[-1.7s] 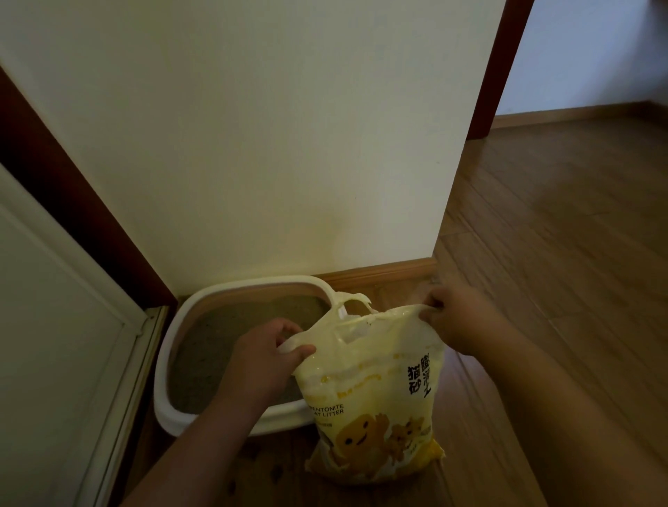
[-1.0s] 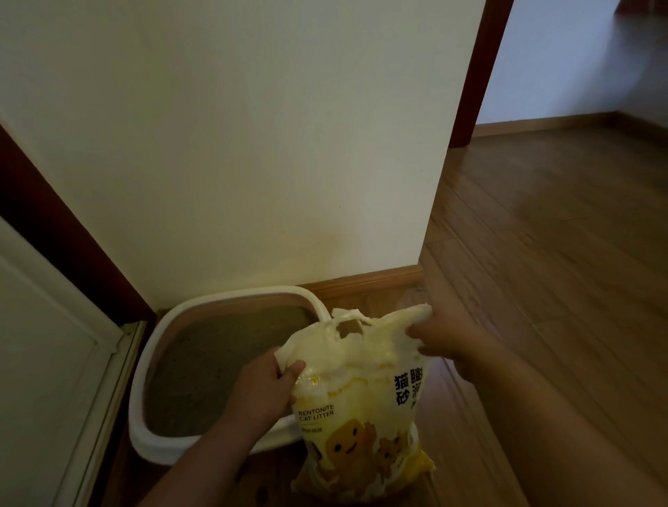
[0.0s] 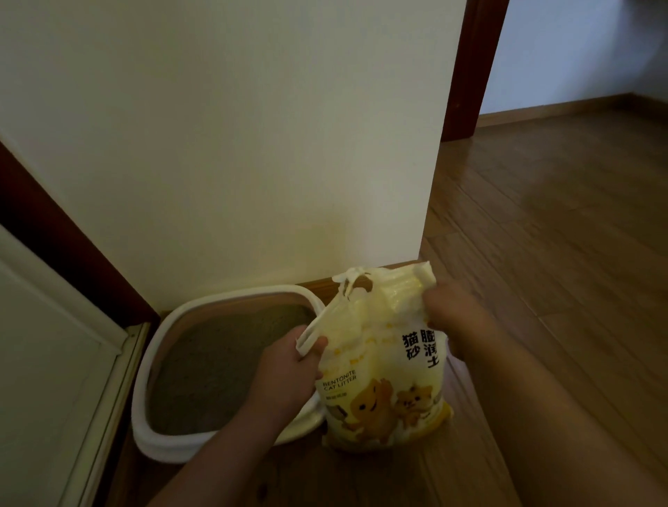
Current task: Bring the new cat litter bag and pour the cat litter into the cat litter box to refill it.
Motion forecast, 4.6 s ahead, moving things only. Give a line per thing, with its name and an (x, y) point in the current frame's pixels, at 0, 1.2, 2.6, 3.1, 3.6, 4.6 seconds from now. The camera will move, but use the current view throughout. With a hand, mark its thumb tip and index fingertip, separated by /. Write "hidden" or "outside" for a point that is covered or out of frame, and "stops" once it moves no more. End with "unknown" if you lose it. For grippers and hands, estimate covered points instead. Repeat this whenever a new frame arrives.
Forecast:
yellow and white cat litter bag: (381, 361) (396, 331) (366, 265) (364, 256) (361, 251) (359, 259)
left hand: (322, 334)/(327, 336) (352, 329)/(347, 310) (332, 258)/(331, 255) (329, 247)/(330, 248) (322, 248)/(322, 248) (331, 264)/(320, 243)
right hand: (428, 299)/(423, 293) (421, 269)/(420, 267) (410, 251)/(404, 253) (405, 238)/(401, 242) (389, 239)/(400, 225) (376, 260)/(387, 236)

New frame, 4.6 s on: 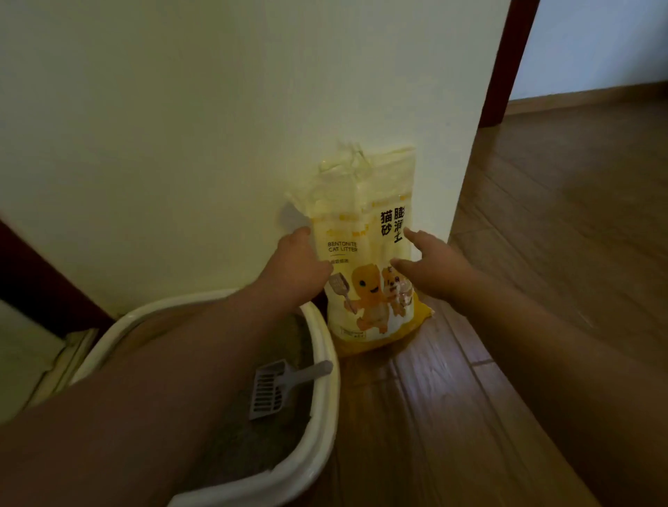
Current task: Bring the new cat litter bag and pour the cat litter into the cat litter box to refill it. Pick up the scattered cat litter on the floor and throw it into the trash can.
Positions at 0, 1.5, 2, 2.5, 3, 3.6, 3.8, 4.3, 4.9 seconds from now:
yellow and white cat litter bag: (367, 251) (16, 503) stops
left hand: (326, 259)/(313, 230) outside outside outside outside outside outside outside outside
right hand: (392, 255)/(408, 222) outside outside outside outside outside outside outside outside

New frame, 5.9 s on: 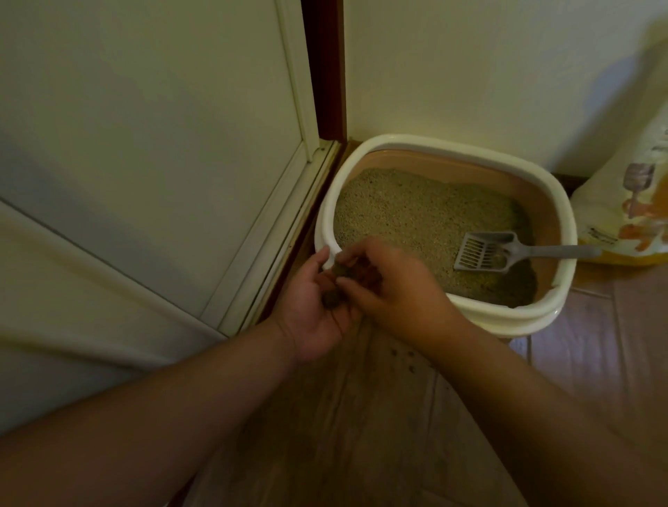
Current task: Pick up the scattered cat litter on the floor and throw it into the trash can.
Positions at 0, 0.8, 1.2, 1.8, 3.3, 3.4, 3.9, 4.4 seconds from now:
bunch of brown cat litter clumps: (334, 291) (328, 291) (329, 291) (331, 292) (336, 291) (336, 292) (342, 287) (421, 197)
left hand: (330, 254)/(369, 262) (334, 252)/(371, 264) (335, 253)/(372, 263) (334, 253)/(373, 263) (339, 256)/(376, 257) (340, 256)/(377, 257) (346, 248)/(385, 250) (420, 150)/(473, 136)
right hand: (342, 283)/(339, 260) (398, 363)/(396, 347) (413, 365)/(404, 358) (389, 356)/(387, 356) (424, 363)/(419, 355) (427, 368)/(420, 360) (429, 366)/(429, 366) (458, 192)/(448, 165)

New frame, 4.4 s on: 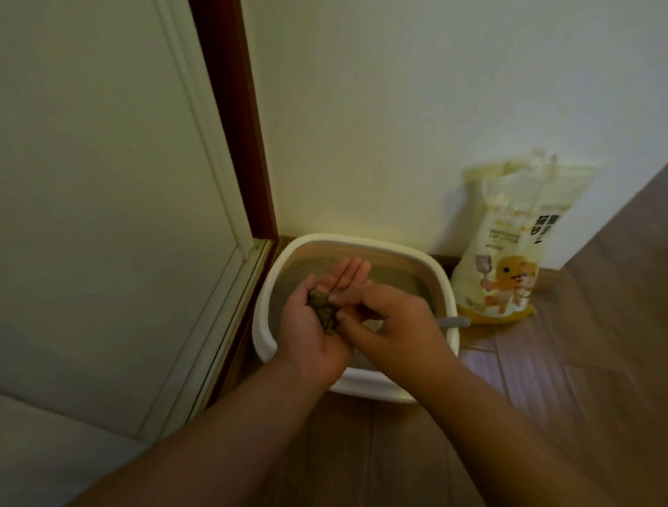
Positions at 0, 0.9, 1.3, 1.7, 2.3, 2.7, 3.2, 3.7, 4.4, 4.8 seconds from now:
bunch of brown cat litter clumps: (325, 310) outside hidden hidden hidden hidden hidden hidden hidden hidden
left hand: (320, 278)/(354, 265) outside unknown
right hand: (341, 315)/(331, 300) outside unknown

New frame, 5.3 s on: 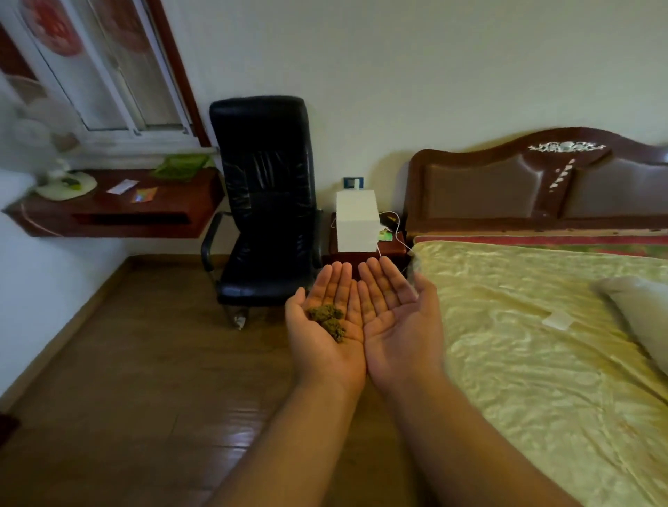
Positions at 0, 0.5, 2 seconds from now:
bunch of brown cat litter clumps: (328, 320) (315, 270) (334, 378)
left hand: (310, 288)/(338, 268) (305, 247)/(326, 235) (332, 367)/(339, 363)
right hand: (413, 276)/(378, 265) (376, 237)/(354, 232) (354, 362)/(346, 361)

